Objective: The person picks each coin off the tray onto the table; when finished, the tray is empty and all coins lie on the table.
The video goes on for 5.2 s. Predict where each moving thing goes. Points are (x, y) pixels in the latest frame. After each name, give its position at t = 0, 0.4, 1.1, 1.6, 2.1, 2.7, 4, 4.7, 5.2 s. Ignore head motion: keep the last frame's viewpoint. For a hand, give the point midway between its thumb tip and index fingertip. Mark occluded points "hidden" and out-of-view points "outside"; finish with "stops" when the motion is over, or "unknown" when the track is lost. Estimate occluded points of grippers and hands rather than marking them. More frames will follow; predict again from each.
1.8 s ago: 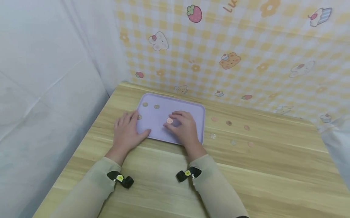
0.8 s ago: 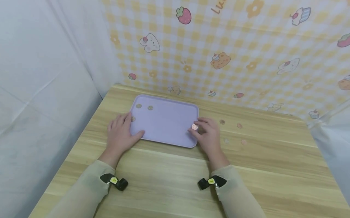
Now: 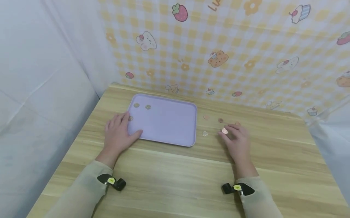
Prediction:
copper coin: (225, 131) (240, 136) (266, 145) hidden hidden hidden hidden (263, 147) (263, 147)
right hand: (221, 132) (237, 136) (263, 144) (260, 145) (265, 145) (265, 145) (237, 129) (210, 124) (187, 119)

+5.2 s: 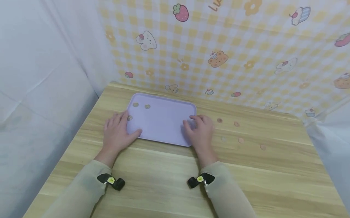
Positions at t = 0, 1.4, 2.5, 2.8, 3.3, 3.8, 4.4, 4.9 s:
right hand: (186, 119) (153, 111) (125, 117) (126, 119) (128, 121) (127, 123) (127, 120) (129, 116)

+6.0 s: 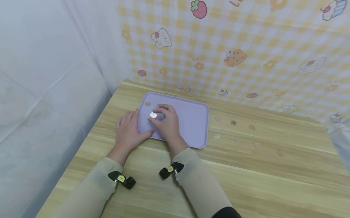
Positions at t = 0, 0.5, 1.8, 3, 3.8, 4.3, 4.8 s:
silver coin: (154, 114) (163, 116) (197, 115) (264, 123) (280, 131) hidden hidden
right hand: (148, 116) (158, 117) (193, 115) (260, 123) (278, 129) stops

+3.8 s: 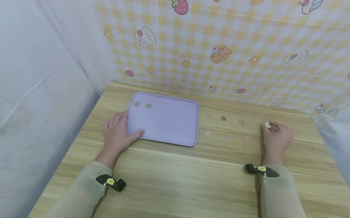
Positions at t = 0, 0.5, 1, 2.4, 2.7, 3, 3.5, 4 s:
right hand: (266, 124) (265, 124) (264, 125) (265, 120) (257, 117) (248, 114) (221, 109) (198, 106)

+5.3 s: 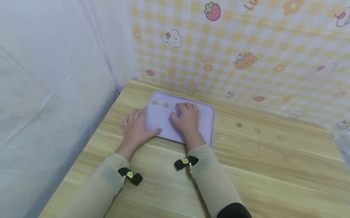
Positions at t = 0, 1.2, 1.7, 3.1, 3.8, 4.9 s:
silver coin: (166, 105) (162, 110) (161, 113) (160, 112) (163, 108) (165, 116)
right hand: (173, 108) (160, 109) (159, 114) (156, 111) (160, 107) (161, 117)

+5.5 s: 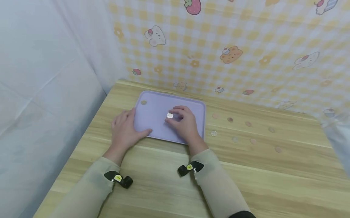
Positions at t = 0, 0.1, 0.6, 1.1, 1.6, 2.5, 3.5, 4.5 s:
silver coin: (170, 115) (175, 114) (187, 116) (204, 118) (227, 126) (291, 143) hidden hidden
right hand: (165, 116) (170, 115) (183, 117) (200, 119) (224, 127) (289, 142) (313, 153) (312, 154)

